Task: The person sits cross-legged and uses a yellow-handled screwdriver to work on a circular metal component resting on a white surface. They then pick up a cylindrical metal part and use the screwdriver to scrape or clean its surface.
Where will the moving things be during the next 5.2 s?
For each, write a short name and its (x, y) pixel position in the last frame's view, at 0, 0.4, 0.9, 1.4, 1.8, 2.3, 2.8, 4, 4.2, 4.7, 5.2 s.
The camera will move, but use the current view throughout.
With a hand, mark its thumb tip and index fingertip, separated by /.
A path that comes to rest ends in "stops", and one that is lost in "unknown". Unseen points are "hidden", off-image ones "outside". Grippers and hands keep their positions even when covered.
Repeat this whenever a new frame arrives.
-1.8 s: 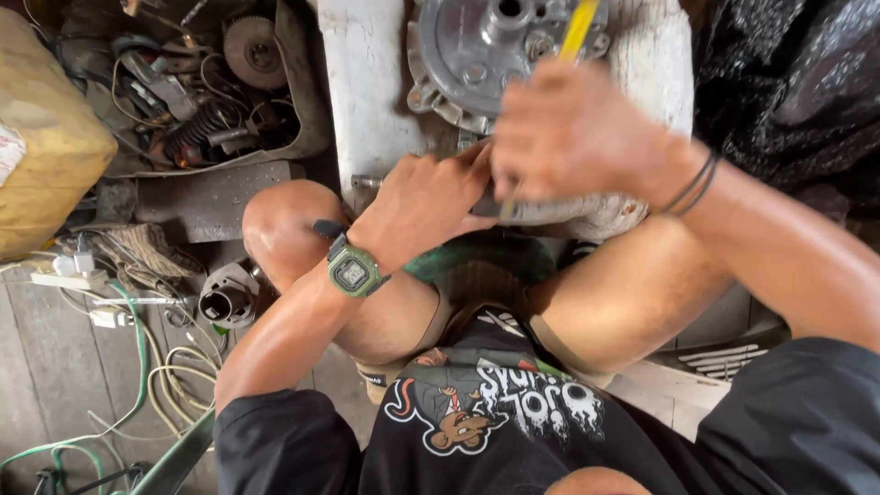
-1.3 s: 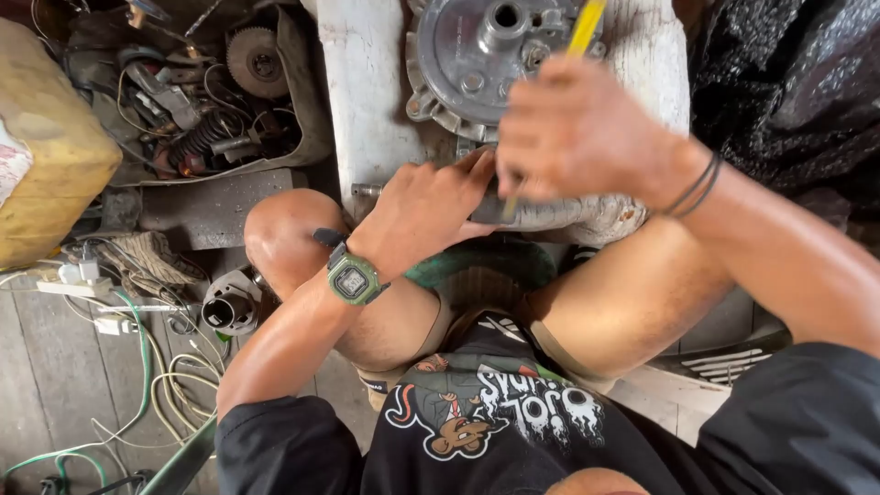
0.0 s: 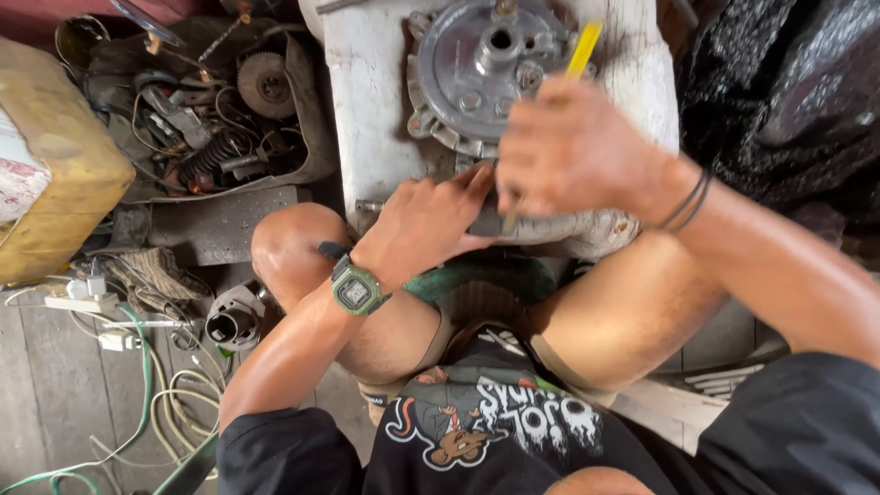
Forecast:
yellow-handled scraping tool: (551, 124) (546, 120) (551, 119) (556, 113) (526, 161) (533, 145) (531, 148) (527, 164) (536, 151) (541, 148) (537, 157)
right hand: (495, 167)/(529, 167) (486, 179)/(522, 180) (476, 182)/(524, 183) (484, 172)/(529, 177) (478, 196)/(526, 194) (478, 187)/(526, 185) (487, 188)/(514, 190) (473, 187)/(521, 194) (482, 183)/(528, 191) (484, 188)/(528, 184) (483, 192)/(519, 185)

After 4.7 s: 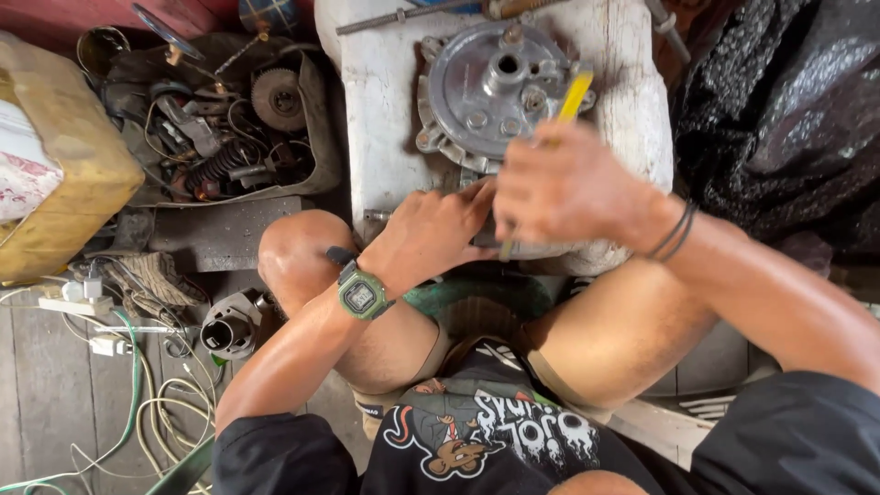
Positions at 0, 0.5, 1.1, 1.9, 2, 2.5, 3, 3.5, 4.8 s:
yellow-handled scraping tool: (545, 165) (541, 174) (541, 161) (562, 134) (536, 179) (534, 183) (537, 177) (533, 185) (529, 175)

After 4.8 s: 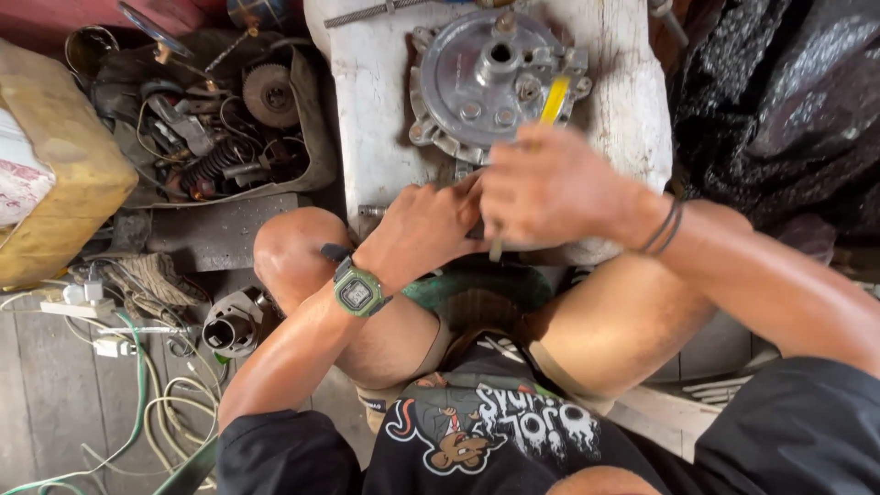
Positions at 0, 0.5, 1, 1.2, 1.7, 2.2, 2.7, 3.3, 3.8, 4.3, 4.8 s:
yellow-handled scraping tool: (528, 168) (529, 166) (529, 167) (530, 175) (525, 181) (536, 162) (537, 156) (549, 150) (542, 164) (527, 182) (527, 178)

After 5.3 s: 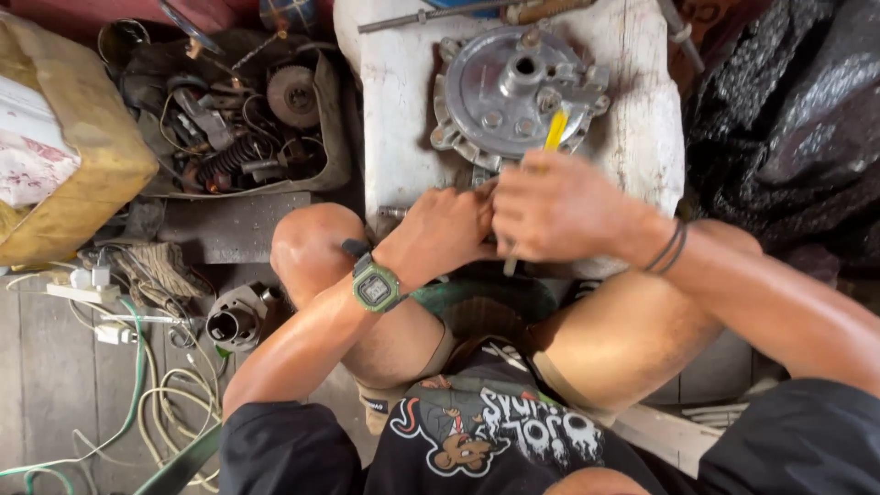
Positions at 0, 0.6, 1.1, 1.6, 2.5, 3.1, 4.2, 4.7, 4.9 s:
yellow-handled scraping tool: (535, 191) (565, 166) (549, 184) (542, 191) (560, 180) (545, 176) (551, 183) (537, 198) (556, 189)
right hand: (495, 222)/(519, 214) (497, 197)/(539, 200) (511, 193)/(533, 200) (496, 214)/(527, 211) (500, 209)/(525, 199) (494, 212)/(522, 213) (500, 195)/(538, 213) (496, 220)/(523, 214) (509, 197)/(535, 205)

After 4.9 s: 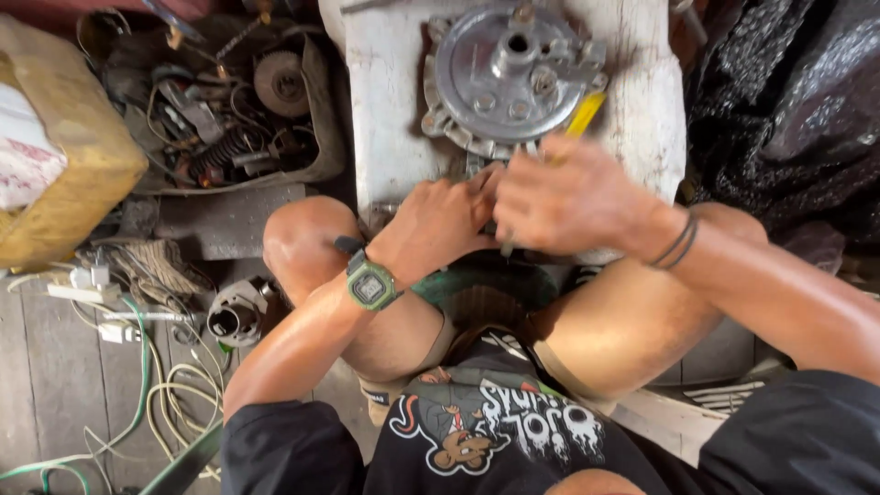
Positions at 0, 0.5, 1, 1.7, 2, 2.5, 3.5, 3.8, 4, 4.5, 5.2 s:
yellow-handled scraping tool: (551, 173) (537, 178) (554, 154) (566, 137) (568, 154) (559, 158) (642, 194) (669, 206) (689, 215) (632, 218) (625, 209)
cylindrical metal part with shaft: (483, 219) (482, 219) (485, 219) (490, 210) (491, 213) (489, 210) (499, 206) (494, 204) (497, 205) (506, 194) (521, 184)
left hand: (508, 241)/(489, 176) (509, 243)/(487, 181) (514, 243)/(486, 186) (509, 241)/(493, 174) (516, 243)/(490, 178) (510, 241)/(489, 179) (518, 244)/(489, 175) (528, 240)/(486, 182) (509, 249)/(488, 182) (528, 217)/(504, 166) (526, 202)/(503, 152)
right hand: (503, 184)/(531, 191) (492, 209)/(516, 201) (494, 195)/(526, 197) (507, 170)/(543, 189) (499, 173)/(557, 174) (494, 205)/(550, 199) unknown

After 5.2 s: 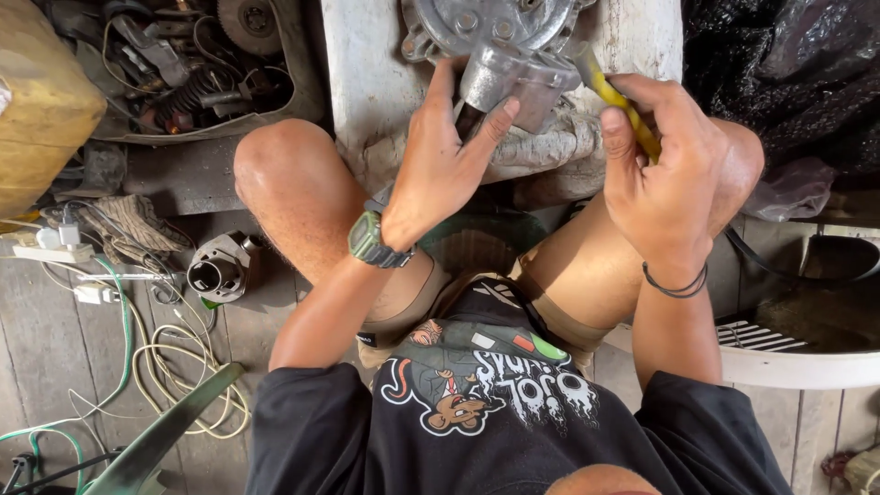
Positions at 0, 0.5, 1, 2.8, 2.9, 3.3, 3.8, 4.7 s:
yellow-handled scraping tool: (622, 107) (598, 116) (618, 124) (603, 109) (617, 95) (583, 69) (598, 30) hidden
cylindrical metal part with shaft: (512, 83) (510, 105) (520, 117) (523, 92) (528, 77) (533, 72) (557, 60) (568, 77)
left hand: (517, 98)/(492, 50) (544, 135)/(492, 87) (540, 143)/(497, 130) (548, 198)/(520, 132) (540, 193)/(518, 113) (573, 141)/(520, 23) (577, 86)/(551, 20) (577, 107)/(567, 43)
right hand: (609, 109)/(616, 88) (580, 118)/(579, 107) (544, 134)/(574, 131) (532, 139)/(568, 108) (542, 122)/(573, 71) (615, 77)/(595, 56) (566, 75)/(616, 27) (565, 145)/(567, 89)

